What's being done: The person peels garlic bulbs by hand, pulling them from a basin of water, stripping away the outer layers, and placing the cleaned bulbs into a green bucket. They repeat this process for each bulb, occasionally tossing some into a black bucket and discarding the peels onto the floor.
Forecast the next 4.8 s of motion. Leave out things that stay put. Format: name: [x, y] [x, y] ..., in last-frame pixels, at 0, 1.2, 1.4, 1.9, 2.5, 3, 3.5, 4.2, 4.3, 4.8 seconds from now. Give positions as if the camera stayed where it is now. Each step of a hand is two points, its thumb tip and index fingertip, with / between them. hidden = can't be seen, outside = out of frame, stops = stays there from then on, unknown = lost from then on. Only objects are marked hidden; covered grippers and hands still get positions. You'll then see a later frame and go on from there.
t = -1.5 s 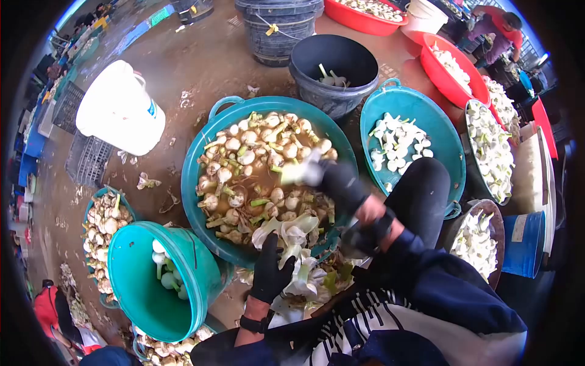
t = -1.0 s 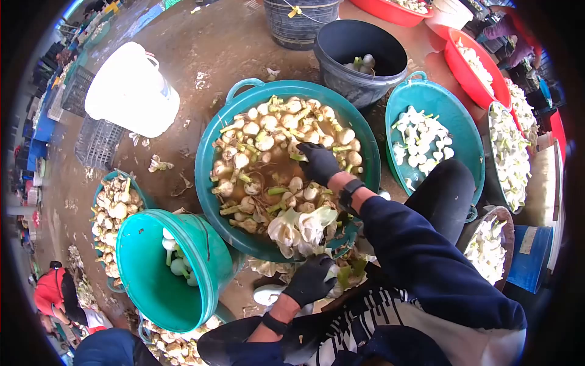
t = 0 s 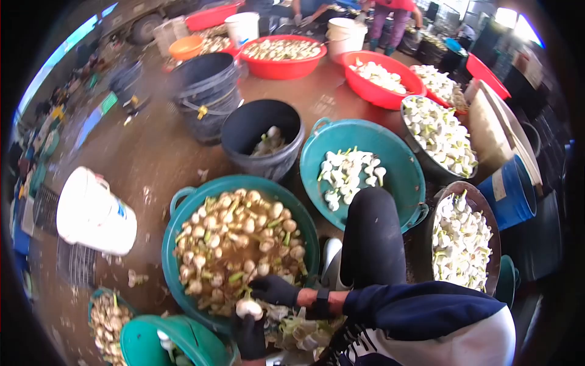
garlic bulb with stem: [249, 308] [256, 306] [260, 303] [260, 307] [276, 309] [268, 305] [276, 320] [273, 250] [273, 165] [264, 143]
left hand: [248, 315]/[241, 303] [257, 312]/[241, 306] [258, 315]/[244, 306] [250, 315]/[247, 300] [279, 319]/[261, 302] [267, 315]/[255, 304] [266, 330]/[263, 315] [287, 317]/[280, 306] [307, 325]/[301, 314] [323, 334]/[319, 325]
right hand: [254, 290]/[251, 282] [259, 302]/[260, 300] [264, 291]/[266, 290] [265, 304]/[256, 298] [270, 301]/[271, 298] [267, 297]/[269, 298] [279, 281]/[282, 278] [275, 249]/[271, 250] [283, 191]/[272, 195] [267, 308]/[251, 304]

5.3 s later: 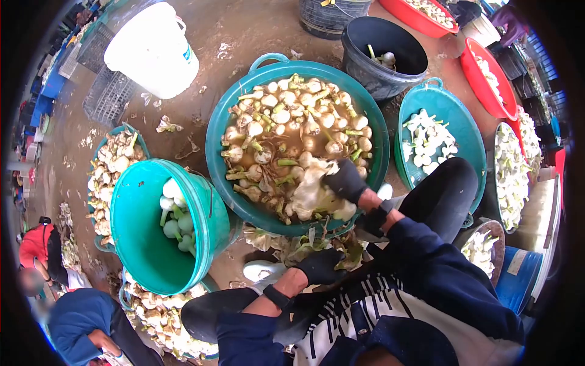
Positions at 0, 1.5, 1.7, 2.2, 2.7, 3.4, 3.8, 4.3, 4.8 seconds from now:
clump of garlic peels: [316, 189] [240, 248] stops
garlic bulb with stem: hidden hidden [295, 206] [297, 186] [285, 191] [293, 200] [303, 205] [311, 217] [303, 214]
left hand: [344, 273]/[342, 258] [343, 271]/[340, 257] [340, 258]/[336, 247] [281, 197]/[299, 193] [289, 202]/[275, 186] [293, 212]/[283, 196] [299, 213]/[287, 198] [296, 223]/[292, 202] [287, 214]/[284, 197]
right hand: [320, 178]/[322, 174] [304, 205]/[303, 202] [304, 203]/[303, 201] [324, 188]/[316, 178] [302, 195]/[302, 184] [306, 210]/[307, 204] [309, 211]/[314, 202] [323, 199]/[325, 195] [318, 217]/[310, 200]

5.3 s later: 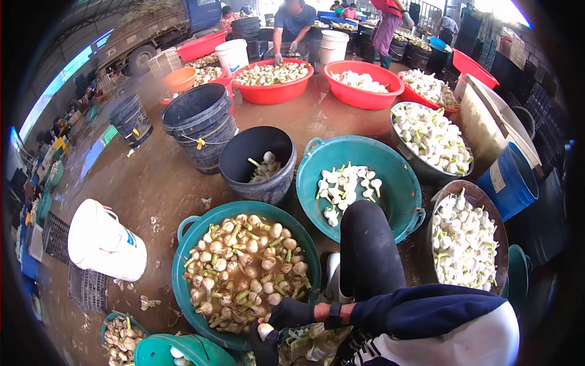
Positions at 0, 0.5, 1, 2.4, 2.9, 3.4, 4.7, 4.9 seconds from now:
garlic bulb with stem: [266, 332] [272, 330] [262, 327] [165, 364] hidden hidden hidden hidden
left hand: [272, 331]/[261, 324] [283, 330]/[269, 323] [277, 328]/[257, 317] [193, 354]/[195, 332] [234, 330]/[238, 319] [250, 330]/[250, 319] [229, 329]/[223, 318] [231, 330]/[218, 324]
right hand: [278, 327]/[274, 324] [282, 326]/[280, 321] [274, 318]/[277, 317] [263, 302]/[257, 293] [258, 277]/[253, 273] [252, 278]/[248, 275] [238, 305]/[234, 300] [234, 317]/[231, 310]

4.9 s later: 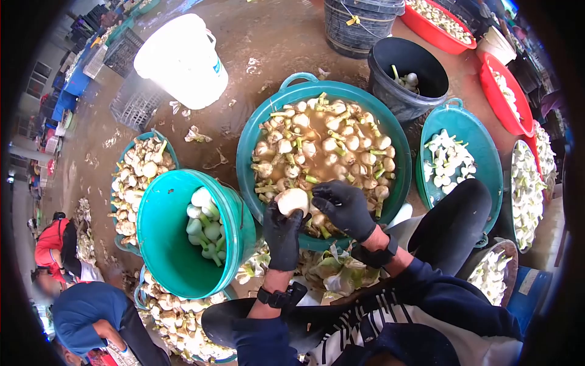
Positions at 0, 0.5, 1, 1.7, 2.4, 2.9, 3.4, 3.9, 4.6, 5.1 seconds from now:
garlic bulb with stem: [292, 202] [298, 207] [302, 210] [310, 218] [322, 223] [328, 239] [158, 219] [180, 225] stops
garlic bulb with stem: hidden hidden hidden hidden hidden hidden hidden [298, 118] [291, 195] [295, 208]
left hand: [299, 212]/[285, 196] [311, 216]/[291, 201] [312, 219]/[295, 203] [314, 221]/[312, 200] [332, 234]/[320, 208] [338, 242]/[334, 221] [161, 239]/[188, 191] [275, 206]/[286, 199] [292, 209]/[278, 196] [297, 220]/[282, 206]
right hand: [317, 200]/[317, 190] [320, 210]/[320, 207] [326, 210]/[329, 209] [332, 221]/[328, 207] [335, 217]/[336, 217] [341, 208]/[341, 212] [316, 245]/[313, 233] [300, 124]/[303, 113] [303, 202]/[300, 183] [314, 208]/[316, 208]

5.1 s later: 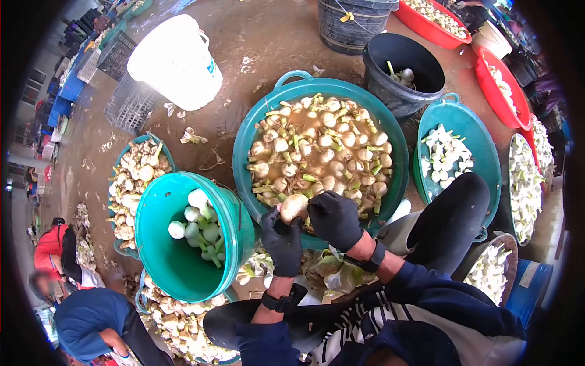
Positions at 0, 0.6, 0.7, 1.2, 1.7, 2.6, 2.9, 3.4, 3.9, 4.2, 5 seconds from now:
garlic bulb with stem: [293, 208] [306, 215] [309, 217] [312, 223] [313, 226] [188, 224] [204, 204] hidden hidden hidden hidden
garlic bulb with stem: hidden hidden hidden hidden hidden hidden hidden [333, 125] [298, 204] [296, 202] [305, 210]
left hand: [296, 220]/[280, 206] [295, 222]/[295, 200] [300, 220]/[300, 199] [320, 235]/[308, 205] [321, 229]/[310, 211] [182, 242]/[200, 197] [239, 218]/[256, 195] [287, 204]/[298, 197] [295, 208]/[293, 195] [301, 213]/[285, 201] [307, 219]/[293, 210]
right hand: [312, 208]/[314, 207] [334, 206]/[331, 192] [325, 219]/[321, 201] [327, 214]/[325, 210] [325, 216]/[324, 215] [329, 223]/[328, 214] [340, 137]/[339, 126] [341, 135]/[344, 132] [321, 201]/[314, 185] [312, 209]/[314, 200] [321, 215]/[325, 210]

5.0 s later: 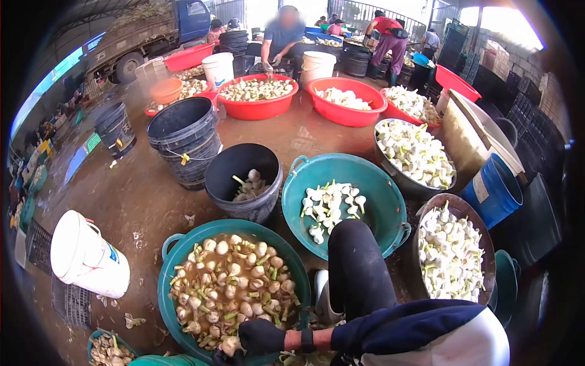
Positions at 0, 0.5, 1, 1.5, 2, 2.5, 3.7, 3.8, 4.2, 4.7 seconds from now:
garlic bulb with stem: [231, 345] [237, 350] [244, 349] [256, 349] [251, 346] outside hidden hidden hidden hidden
garlic bulb with stem: hidden hidden hidden hidden hidden hidden [219, 279] [221, 301] [223, 341] [226, 343]
left hand: [237, 350]/[225, 350] [241, 359]/[232, 351] [256, 350]/[238, 343] [269, 352]/[245, 338] [259, 346]/[243, 339] outside/[192, 359] [216, 346]/[222, 336] [217, 345]/[225, 334] [230, 344]/[213, 338] [236, 345]/[217, 343]
right hand: [244, 342]/[245, 337] [261, 321]/[254, 317] [260, 348]/[253, 343] [260, 340]/[260, 339] [257, 337]/[258, 336] [263, 321]/[265, 321] [235, 283]/[232, 275] [238, 304]/[232, 295] [234, 334]/[225, 324] [237, 340]/[235, 336]

